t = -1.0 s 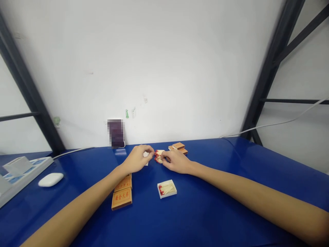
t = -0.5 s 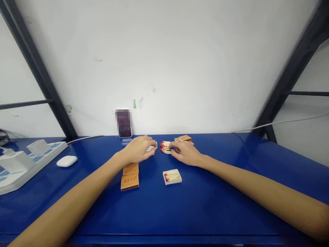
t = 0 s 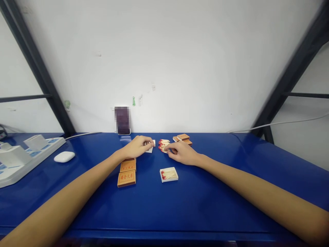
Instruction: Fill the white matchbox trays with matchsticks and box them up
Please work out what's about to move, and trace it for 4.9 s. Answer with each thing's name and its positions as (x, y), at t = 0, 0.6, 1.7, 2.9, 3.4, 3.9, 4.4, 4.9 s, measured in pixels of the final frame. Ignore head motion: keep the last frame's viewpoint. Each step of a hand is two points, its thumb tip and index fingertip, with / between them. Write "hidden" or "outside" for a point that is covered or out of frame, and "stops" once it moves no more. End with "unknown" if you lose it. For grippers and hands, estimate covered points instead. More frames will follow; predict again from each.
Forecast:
left hand: (154, 144)/(153, 149) (155, 147)/(154, 151) (152, 151)/(154, 154) stops

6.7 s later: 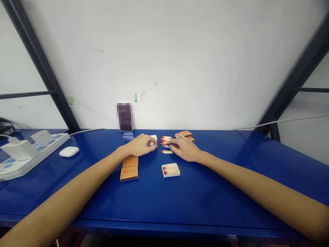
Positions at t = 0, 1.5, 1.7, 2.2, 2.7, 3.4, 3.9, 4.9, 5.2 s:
right hand: (171, 146)/(165, 145) (171, 146)/(168, 147) (171, 146)/(169, 148) (171, 146)/(169, 149) (171, 147)/(168, 149) (171, 148)/(168, 149) (173, 149)/(169, 150) (173, 148)/(174, 150) (172, 145)/(175, 148)

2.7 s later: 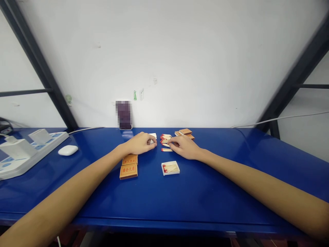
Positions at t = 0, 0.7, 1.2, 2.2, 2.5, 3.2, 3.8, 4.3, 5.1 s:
right hand: (170, 145)/(167, 147) (170, 146)/(167, 147) (172, 147)/(169, 148) (172, 146)/(174, 148) (172, 143)/(174, 145) (172, 146)/(171, 147) stops

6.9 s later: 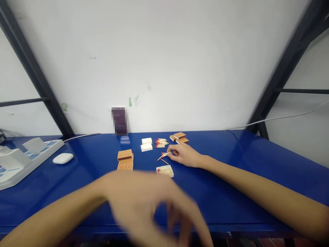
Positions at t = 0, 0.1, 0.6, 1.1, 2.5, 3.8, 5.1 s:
left hand: (177, 206)/(193, 203) (169, 166)/(175, 167) (164, 161)/(159, 158) (160, 159)/(159, 162) (160, 157)/(160, 153) (159, 159)/(158, 160) (159, 159)/(158, 161)

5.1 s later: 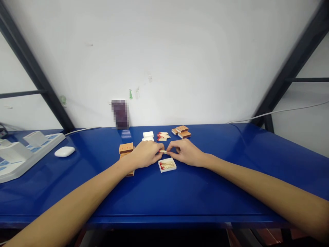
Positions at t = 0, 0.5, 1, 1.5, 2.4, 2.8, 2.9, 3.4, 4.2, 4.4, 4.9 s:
small bunch of red-tipped matchsticks: (164, 152) (164, 152) (164, 151) (164, 151) (166, 159) stops
left hand: (160, 152)/(159, 154) (161, 152)/(159, 154) (161, 151)/(160, 153) (161, 151)/(160, 152) (165, 161)/(163, 165) (164, 162)/(162, 165) (163, 162)/(162, 165) (156, 154)/(162, 159) (160, 157)/(164, 158) (162, 158)/(164, 160) (162, 159)/(162, 159)
right hand: (168, 153)/(168, 154) (168, 153)/(168, 154) (169, 152)/(167, 153) (168, 152)/(167, 153) (172, 160)/(170, 162) (171, 161)/(170, 163) (170, 161)/(169, 163) (169, 160)/(167, 161) (173, 155)/(166, 158) (175, 157)/(168, 159) (175, 160)/(170, 163)

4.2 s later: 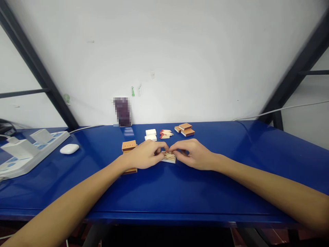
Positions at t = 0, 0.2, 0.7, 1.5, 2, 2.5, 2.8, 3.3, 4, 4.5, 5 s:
white matchbox tray with matches: (169, 158) (169, 158) (169, 158) (168, 158) (170, 155) (171, 157) (172, 159) (174, 158) (168, 152) (168, 151) hidden
orange matchbox sleeve: (185, 127) (185, 127) (185, 127) (185, 127) (185, 127) (185, 127) (184, 127) (187, 131) (181, 150) (179, 151) (173, 150)
left hand: (162, 154)/(166, 156) (165, 156)/(167, 157) (165, 157)/(165, 156) (156, 148)/(160, 148) (157, 149)/(162, 148) (164, 157)/(176, 145) (164, 161)/(177, 151) (174, 168)/(171, 159) (163, 157)/(168, 152) (162, 155)/(169, 150) (167, 157)/(178, 139)
right hand: (176, 153)/(169, 155) (178, 154)/(171, 156) (178, 158)/(173, 161) (175, 162)/(167, 158) (175, 161)/(170, 157) (191, 129)/(187, 127) (189, 133)/(182, 127) (186, 135)/(184, 132) (181, 155)/(178, 150) (179, 156)/(177, 150) (174, 154)/(171, 149)

